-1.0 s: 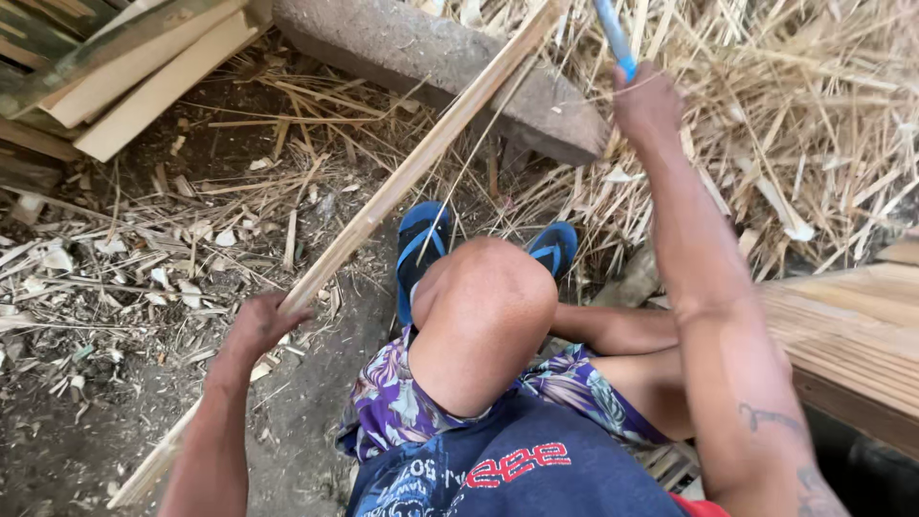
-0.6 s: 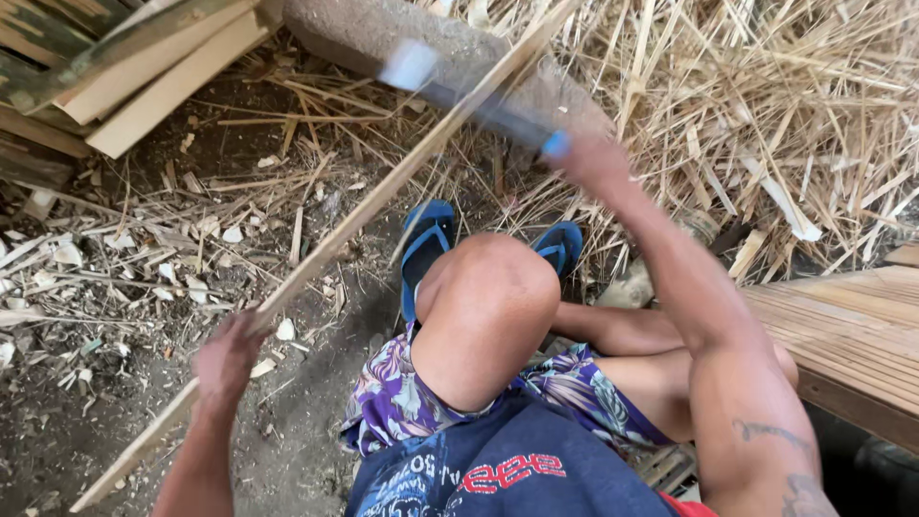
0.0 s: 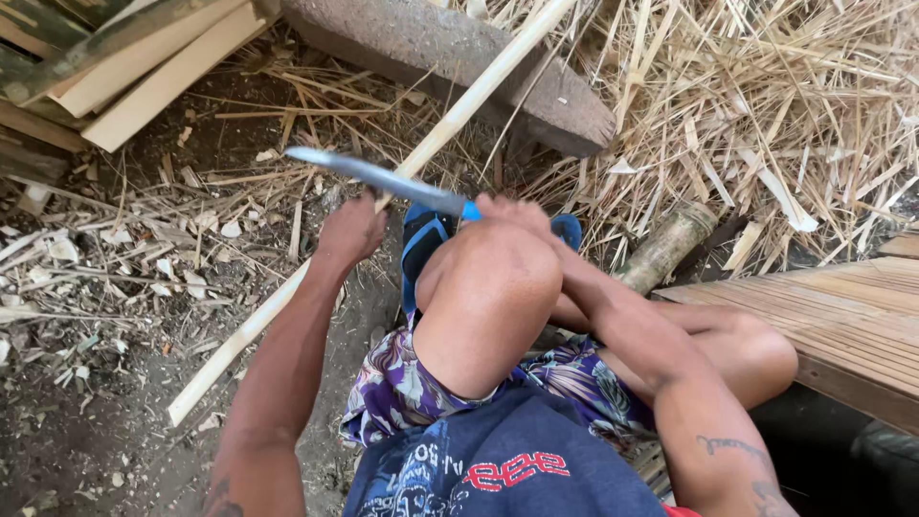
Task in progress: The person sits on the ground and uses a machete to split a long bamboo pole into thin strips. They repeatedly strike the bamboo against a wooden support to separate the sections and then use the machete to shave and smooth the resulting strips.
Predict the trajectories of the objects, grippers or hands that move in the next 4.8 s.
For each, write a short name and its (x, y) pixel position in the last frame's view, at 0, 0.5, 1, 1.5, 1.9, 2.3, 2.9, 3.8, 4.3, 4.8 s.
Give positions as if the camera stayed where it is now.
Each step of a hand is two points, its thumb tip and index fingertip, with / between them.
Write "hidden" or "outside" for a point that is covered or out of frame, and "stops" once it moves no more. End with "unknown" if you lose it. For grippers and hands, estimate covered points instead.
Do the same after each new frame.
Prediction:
machete with blue handle: (402, 187) (545, 84) (527, 84) (696, 56) (427, 152) (414, 182) (549, 96) (545, 82) (464, 155) (640, 70)
long bamboo strip: (391, 190) (378, 204) (361, 224) (340, 233) (393, 190) (379, 205) (382, 214) (354, 236) (350, 238) (338, 245)
left hand: (385, 209)/(371, 194) (359, 235)/(353, 213) (314, 290)/(309, 269) (255, 327)/(252, 304) (396, 204)/(384, 201) (355, 248)/(343, 232) (432, 144)/(419, 114) (340, 266)/(339, 255) (338, 257)/(339, 239) (270, 332)/(273, 318)
right hand: (490, 188)/(517, 181) (550, 140)/(574, 147) (549, 138)/(575, 131) (677, 96)/(689, 114) (499, 191)/(524, 186) (496, 197)/(518, 185) (561, 144)/(583, 143) (579, 138)/(601, 144) (531, 193)/(553, 189) (644, 117)/(659, 136)

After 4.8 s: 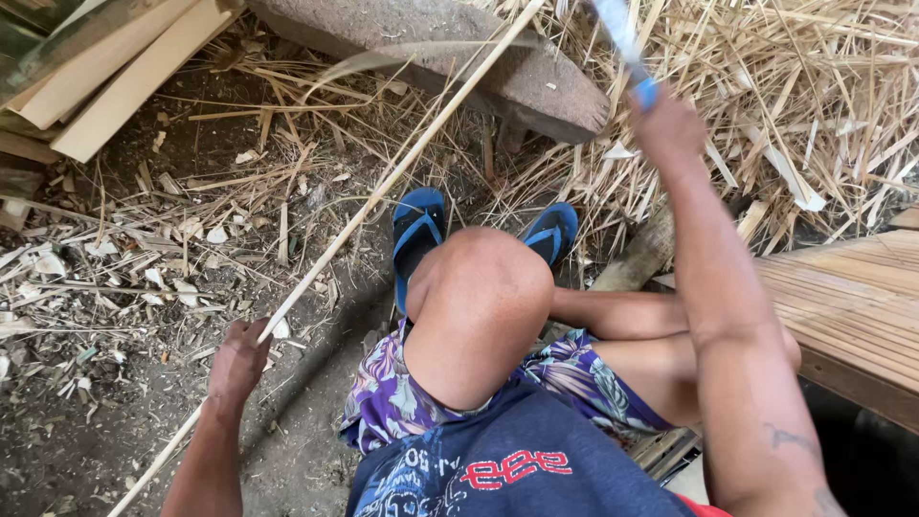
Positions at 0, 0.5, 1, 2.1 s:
machete with blue handle: (626, 46) (456, 118) (451, 111) (455, 128)
long bamboo strip: (333, 247) (382, 217) (358, 236) (367, 237)
left hand: (272, 340)/(273, 325) (397, 204)/(390, 197) (344, 268)/(339, 258) (354, 288)/(339, 305)
right hand: (634, 95)/(650, 113) (496, 183)/(519, 180) (509, 169)/(543, 152) (506, 186)/(527, 175)

